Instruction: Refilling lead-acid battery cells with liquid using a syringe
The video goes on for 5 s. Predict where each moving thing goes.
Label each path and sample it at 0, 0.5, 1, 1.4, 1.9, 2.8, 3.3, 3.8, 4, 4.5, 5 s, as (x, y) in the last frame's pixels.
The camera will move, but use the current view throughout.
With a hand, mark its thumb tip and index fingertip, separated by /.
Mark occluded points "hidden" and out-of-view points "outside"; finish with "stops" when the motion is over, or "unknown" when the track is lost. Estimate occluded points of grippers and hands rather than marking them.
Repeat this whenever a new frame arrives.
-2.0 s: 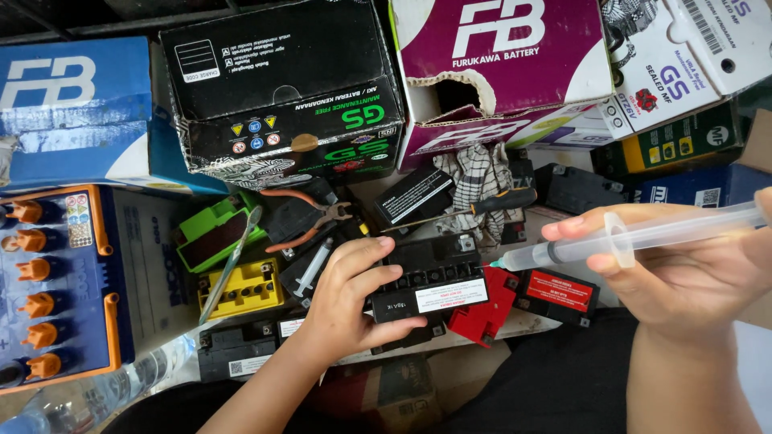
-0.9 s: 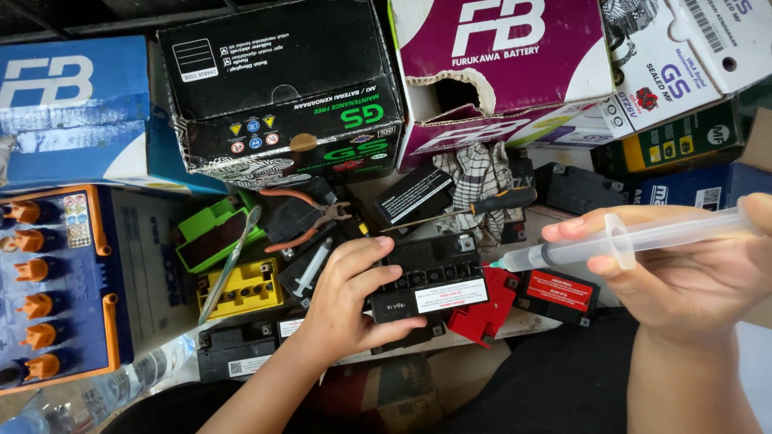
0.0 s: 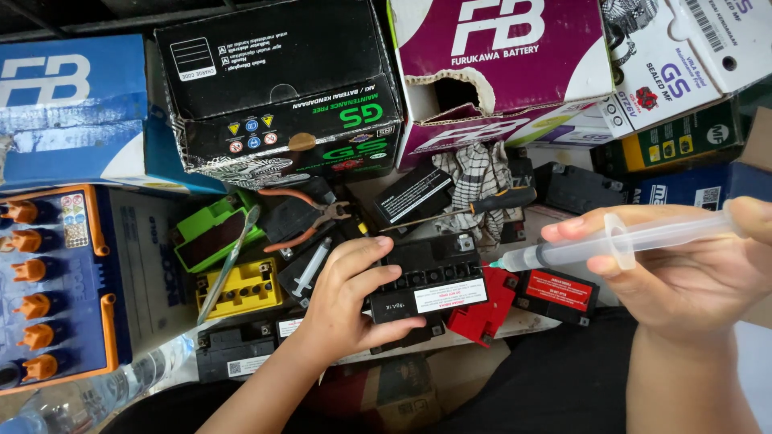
large clear syringe with green needle hub: (604, 244) (603, 245) (601, 245) (601, 246) (598, 246) (592, 247) (589, 248) (587, 249) (585, 249) (581, 246) (577, 244)
right hand: (602, 261)/(713, 200) (600, 263)/(721, 210) (598, 265)/(716, 210) (600, 264)/(713, 203) (601, 266)/(704, 213) (601, 269)/(701, 227) (598, 270)/(693, 239) (600, 268)/(683, 232) (599, 264)/(683, 230) (600, 260)/(666, 223) (601, 253)/(670, 224)

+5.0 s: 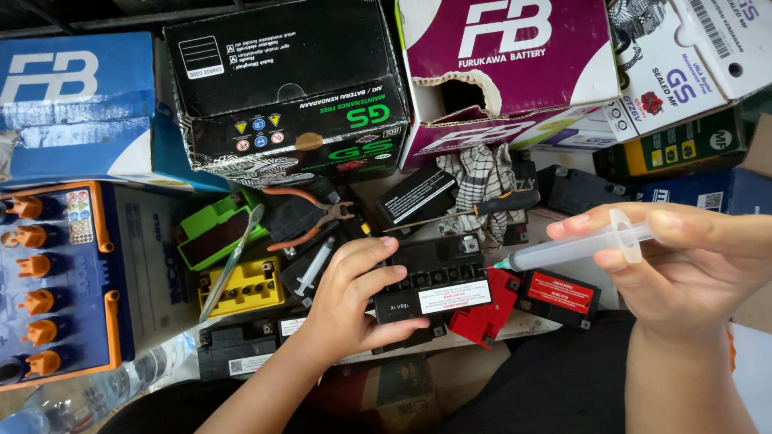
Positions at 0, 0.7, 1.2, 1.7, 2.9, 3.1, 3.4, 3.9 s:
large clear syringe with green needle hub: (584, 245) (585, 242) (593, 253) (642, 255) (533, 322) (548, 342) (590, 420) (608, 411)
black battery with open cells and white label: (429, 280) (429, 280) (429, 281) (427, 280) (449, 249) (456, 249) (421, 265) (419, 266)
left hand: (425, 319)/(398, 269) (425, 319)/(398, 270) (425, 320)/(397, 270) (421, 318)/(396, 269) (417, 314)/(405, 251) (422, 315)/(406, 251) (406, 297)/(405, 250) (402, 299)/(398, 252)
right hand: (608, 255)/(678, 225) (604, 245)/(680, 215) (613, 262)/(687, 226) (680, 270)/(752, 219) (473, 395)/(505, 426) (490, 407)/(514, 429) (559, 429)/outside (584, 408)/(611, 408)

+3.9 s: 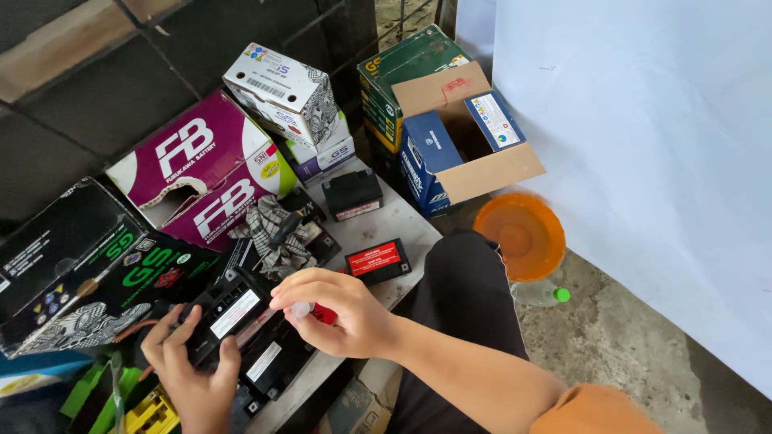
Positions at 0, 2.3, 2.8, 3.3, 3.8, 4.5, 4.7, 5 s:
large clear syringe with green needle hub: (297, 307) (584, 178) (535, 192) (528, 176) (511, 185) (492, 198) stops
orange plastic bowl: (520, 236) (520, 236) (520, 236) (520, 236) (519, 214) (523, 211) (524, 210) (531, 205)
left hand: (233, 341)/(196, 314) (328, 272)/(342, 251) (525, 190)/(531, 190) (537, 184)/(531, 178) (508, 189)/(506, 190) (484, 207)/(486, 209) stops
right hand: (292, 316)/(279, 304) (567, 206)/(575, 203) (527, 223)/(526, 209) (590, 197)/(583, 198) (546, 222)/(542, 212) (539, 225)/(534, 219) (540, 226)/(535, 220) (548, 233)/(541, 231)

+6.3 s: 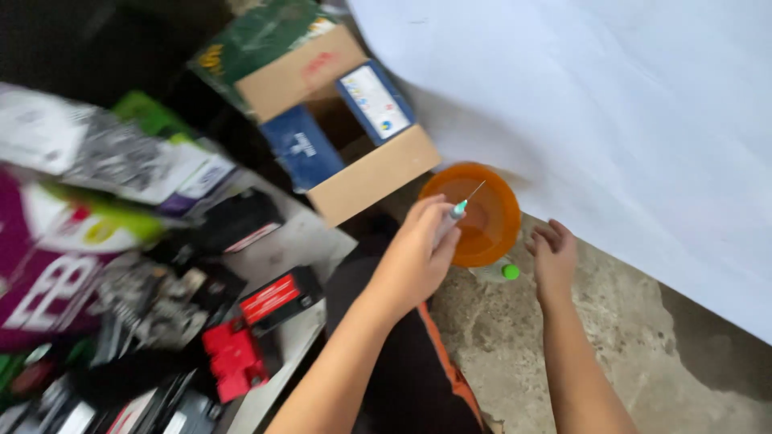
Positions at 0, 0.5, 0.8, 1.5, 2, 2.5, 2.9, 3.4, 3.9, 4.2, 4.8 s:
large clear syringe with green needle hub: (446, 225) (444, 254) (455, 256) (463, 259) (471, 254) (473, 246) (480, 247) (485, 236) (488, 228) stops
orange plastic bowl: (470, 215) (472, 242) (473, 237) (470, 230) (474, 226) (470, 223) (482, 216) stops
left hand: (456, 230)/(456, 210) (456, 266)/(461, 248) (465, 274)/(469, 251) (474, 273)/(474, 252) (475, 263)/(459, 219) (478, 263)/(484, 234) (485, 265)/(483, 224) (473, 251)/(480, 234) (463, 254)/(470, 262) (466, 260)/(474, 252) (470, 268)/(473, 255)
right hand: (538, 238)/(552, 221) (503, 243)/(521, 228) (506, 249)/(522, 232) (506, 254)/(531, 228) (502, 248)/(526, 230) (499, 245)/(520, 229) (498, 262)/(514, 240) (475, 253)/(476, 229) (472, 251)/(483, 221) (467, 252)/(481, 219) (477, 247)/(479, 227)

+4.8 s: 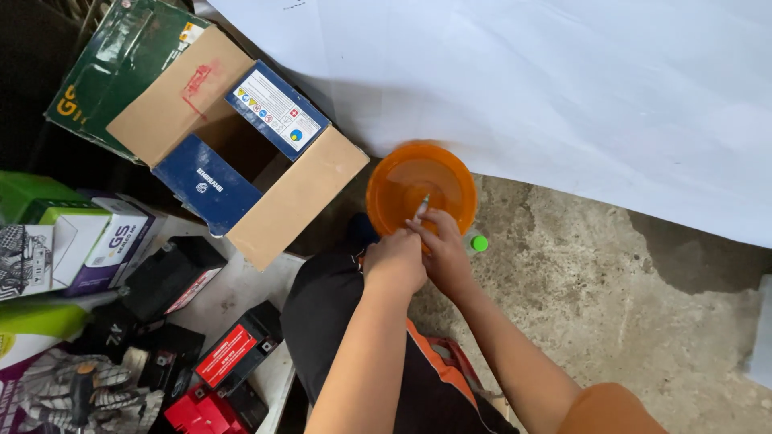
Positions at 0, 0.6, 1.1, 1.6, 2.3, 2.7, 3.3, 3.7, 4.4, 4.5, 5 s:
left hand: (408, 266)/(411, 248) (413, 268)/(413, 245) (406, 263)/(413, 247) (406, 261)/(411, 252) (400, 259)/(410, 254) (403, 264)/(414, 259) (403, 260)/(410, 265) (409, 261)/(413, 266) (416, 262)/(416, 267) (418, 262)/(415, 268) (422, 266)/(414, 273)

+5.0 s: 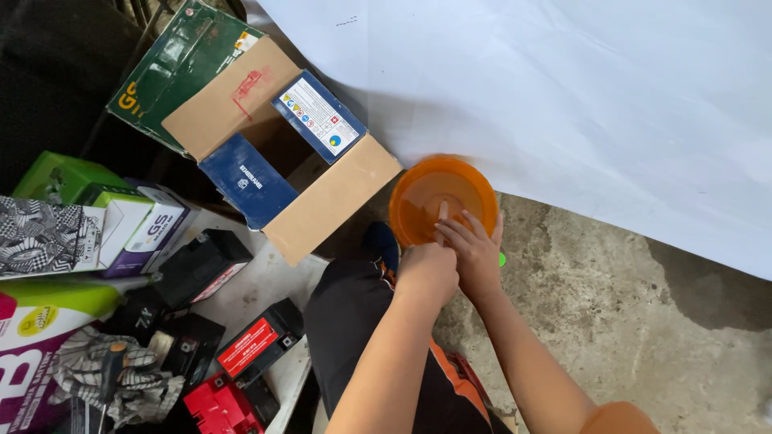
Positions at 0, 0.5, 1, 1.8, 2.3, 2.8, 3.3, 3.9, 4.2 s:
large clear syringe with green needle hub: (442, 225) (444, 225) (445, 226) (443, 229) (443, 230) (448, 229) (492, 269) (213, 386) outside
left hand: (446, 270)/(437, 278) (442, 272)/(431, 283) (444, 267)/(437, 279) (442, 267)/(437, 282) (446, 270)/(437, 286) (454, 280)/(452, 279) (413, 432)/(417, 393) outside outside
right hand: (442, 238)/(436, 225) (444, 237)/(438, 225) (445, 238)/(438, 226) (444, 238)/(438, 226) (445, 238)/(437, 227) (449, 244)/(440, 225) (481, 277)/(487, 252) (207, 403)/(194, 339) outside

